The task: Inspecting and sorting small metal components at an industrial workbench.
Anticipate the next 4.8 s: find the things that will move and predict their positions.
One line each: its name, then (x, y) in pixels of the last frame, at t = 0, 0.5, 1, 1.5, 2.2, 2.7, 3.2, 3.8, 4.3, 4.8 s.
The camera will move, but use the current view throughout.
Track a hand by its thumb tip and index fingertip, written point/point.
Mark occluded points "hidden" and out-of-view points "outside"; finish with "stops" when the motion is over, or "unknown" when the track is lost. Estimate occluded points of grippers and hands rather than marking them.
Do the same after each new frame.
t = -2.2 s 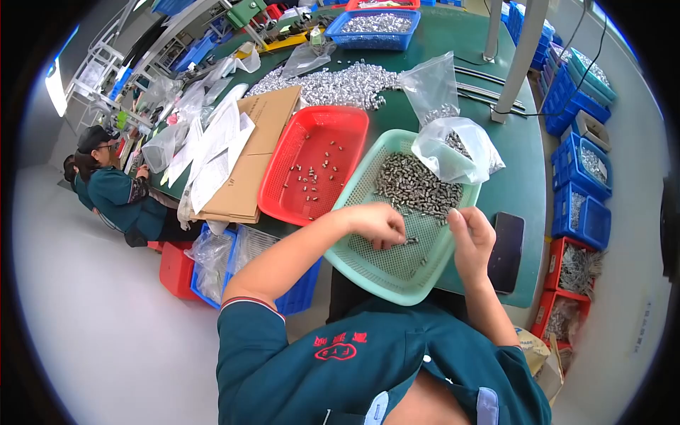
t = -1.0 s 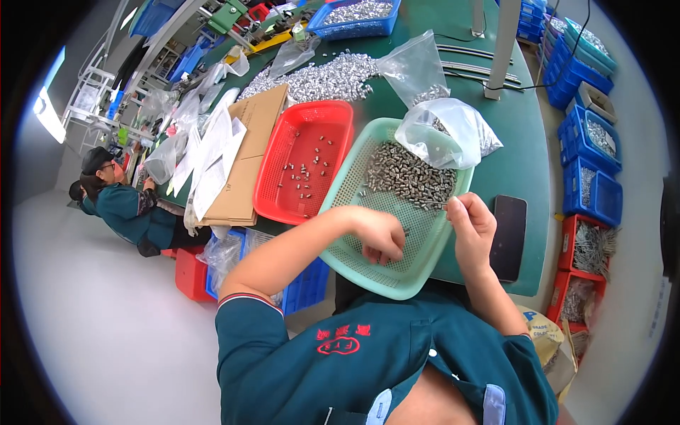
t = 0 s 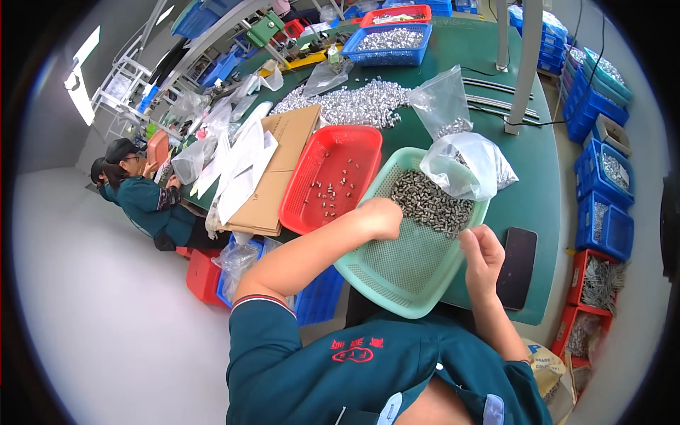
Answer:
thin metal gauge pin: hidden hidden hidden hidden hidden hidden hidden (395, 249) (400, 238) (408, 240)
handful of small metal sleeves: hidden hidden hidden hidden hidden hidden (430, 186) (382, 237) (382, 244) (399, 253)
left hand: (390, 229)/(383, 228) (422, 191)/(420, 186) (483, 176)/(481, 166) (488, 178)/(485, 161) (484, 175)/(481, 168) (486, 172)/(483, 166) (442, 161)/(443, 170) (374, 211)/(381, 216) (378, 217)/(383, 224) (397, 230)/(414, 231)

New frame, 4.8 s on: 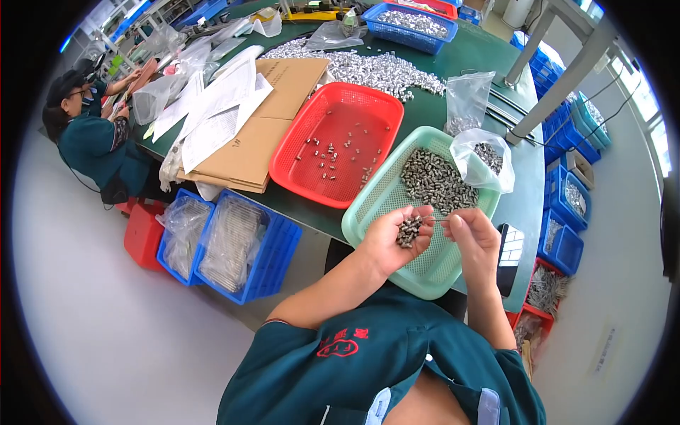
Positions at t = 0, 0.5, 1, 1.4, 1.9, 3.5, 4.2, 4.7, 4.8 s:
handful of small metal sleeves: (408, 231) (406, 237) (403, 237) (400, 233) (401, 233) (407, 235) (408, 235) (413, 241) (414, 244)
left hand: (409, 207)/(428, 210) (417, 215)/(428, 219) (412, 212)/(420, 220) (409, 206)/(415, 213) (407, 205)/(420, 212) (417, 210)/(423, 223) (419, 211)/(416, 224) (425, 215)/(429, 229) (428, 219)/(432, 233)
right hand: (455, 218)/(450, 219) (450, 219)/(447, 222) (438, 222)/(443, 224) (437, 219)/(443, 222) (438, 205)/(434, 223) (450, 209)/(456, 216) (428, 223)/(434, 225) (451, 205)/(445, 214) (446, 206)/(441, 216)

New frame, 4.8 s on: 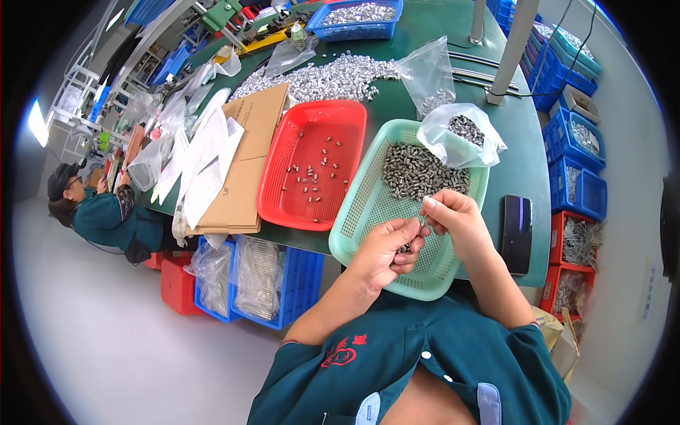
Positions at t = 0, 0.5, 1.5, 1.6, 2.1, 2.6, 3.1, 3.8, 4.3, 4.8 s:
thin metal gauge pin: (425, 218) (428, 204) (413, 217) (413, 219) (418, 218) (414, 219) (412, 223) (417, 216) (427, 205) (417, 218)
handful of small metal sleeves: (404, 248) (401, 250) (395, 237) (395, 237) (392, 244) (390, 242) (391, 239) (396, 244) (389, 243) (391, 243)
left hand: (412, 219)/(421, 232) (412, 224)/(420, 237) (393, 208)/(410, 226) (394, 208)/(410, 227) (395, 217)/(416, 227) (396, 219)/(412, 213) (397, 216)/(410, 208) (402, 217)/(409, 232) (388, 213)/(407, 227) (394, 218)/(414, 219)
right hand: (427, 201)/(425, 212) (432, 189)/(432, 201) (426, 211)/(431, 212) (426, 214)/(431, 214) (429, 200)/(427, 211) (425, 209)/(425, 213) (420, 223)/(428, 223) (427, 201)/(426, 212) (434, 191)/(442, 198) (429, 205)/(434, 210)

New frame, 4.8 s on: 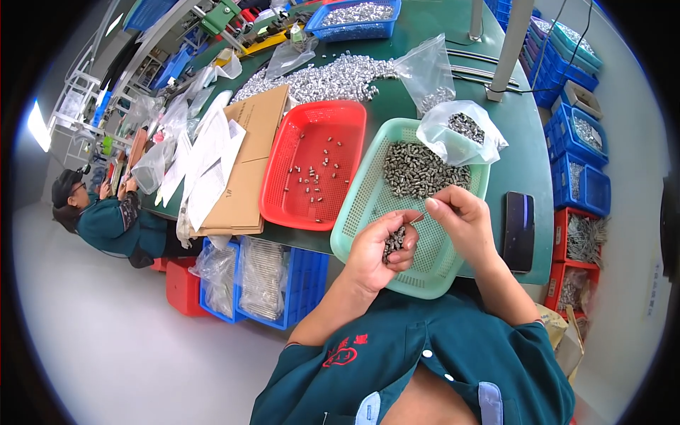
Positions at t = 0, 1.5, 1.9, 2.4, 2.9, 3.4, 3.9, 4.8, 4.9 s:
left hand: (396, 217)/(416, 218) (393, 213)/(415, 213) (393, 220)/(408, 215) (393, 214)/(407, 216) (395, 215)/(406, 214) (394, 214)/(402, 215) (397, 216)/(400, 216) (401, 217)/(411, 219) (402, 217)/(412, 223)
right hand: (431, 203)/(436, 208) (426, 210)/(429, 216) (429, 211)/(432, 217) (428, 212)/(432, 216) (427, 214)/(433, 217) (425, 217)/(432, 218) (426, 215)/(433, 215) (427, 207)/(434, 207) (426, 209)/(431, 207)

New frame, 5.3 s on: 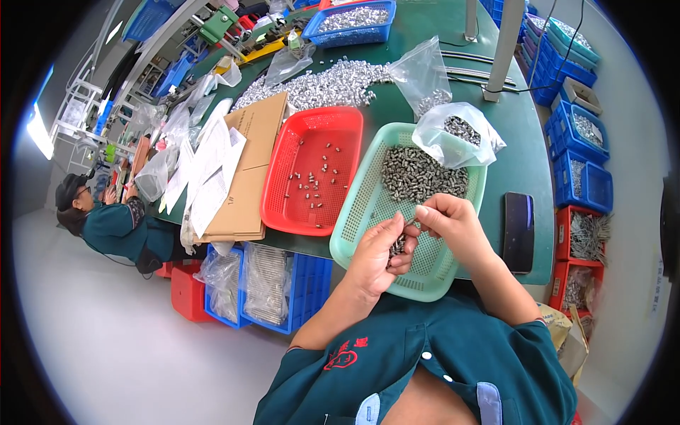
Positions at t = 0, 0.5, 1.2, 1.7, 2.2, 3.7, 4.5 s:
thin metal gauge pin: (411, 221) (416, 217) (404, 228) (416, 219) (426, 204) (432, 201) (415, 227)
left hand: (395, 214)/(410, 232) (380, 208)/(402, 246) (382, 207)/(407, 248) (398, 215)/(409, 245) (401, 214)/(412, 235) (401, 214)/(419, 226) (400, 218)/(409, 220)
right hand: (419, 210)/(421, 217) (423, 206)/(423, 214) (412, 221)/(416, 223) (423, 208)/(427, 217) (436, 198)/(444, 198) (439, 189)/(434, 198) (427, 223)/(423, 220)

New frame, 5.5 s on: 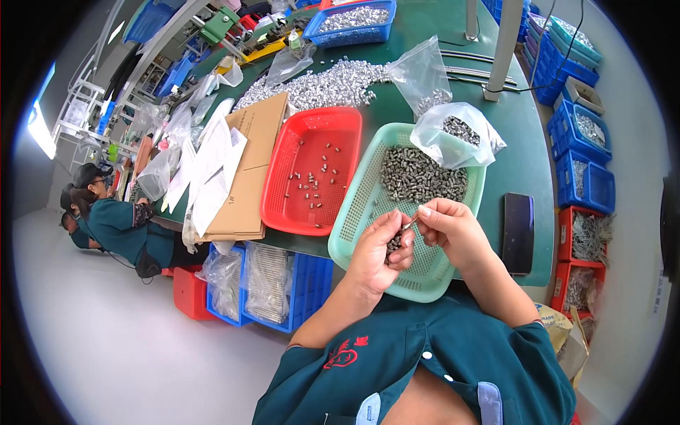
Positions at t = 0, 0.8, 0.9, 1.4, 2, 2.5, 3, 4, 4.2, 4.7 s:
right hand: (423, 209)/(421, 217) (420, 214)/(420, 216) (418, 219)/(421, 219) (425, 205)/(432, 217) (425, 215)/(431, 218) (415, 226)/(419, 223) (425, 210)/(422, 216) (413, 220)/(415, 222) (416, 213)/(416, 221) (429, 204)/(436, 209)

